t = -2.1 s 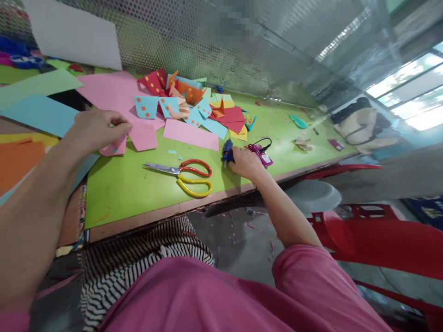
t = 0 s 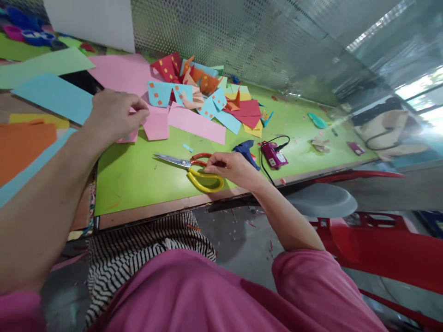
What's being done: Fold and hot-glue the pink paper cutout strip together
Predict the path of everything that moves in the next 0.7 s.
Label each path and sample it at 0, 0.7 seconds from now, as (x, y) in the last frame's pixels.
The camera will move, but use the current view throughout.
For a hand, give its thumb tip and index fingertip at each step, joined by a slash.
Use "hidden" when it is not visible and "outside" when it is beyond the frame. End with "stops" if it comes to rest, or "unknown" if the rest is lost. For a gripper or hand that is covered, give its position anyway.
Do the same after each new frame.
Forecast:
right hand: (203, 167)/(208, 171) (209, 177)/(199, 161)

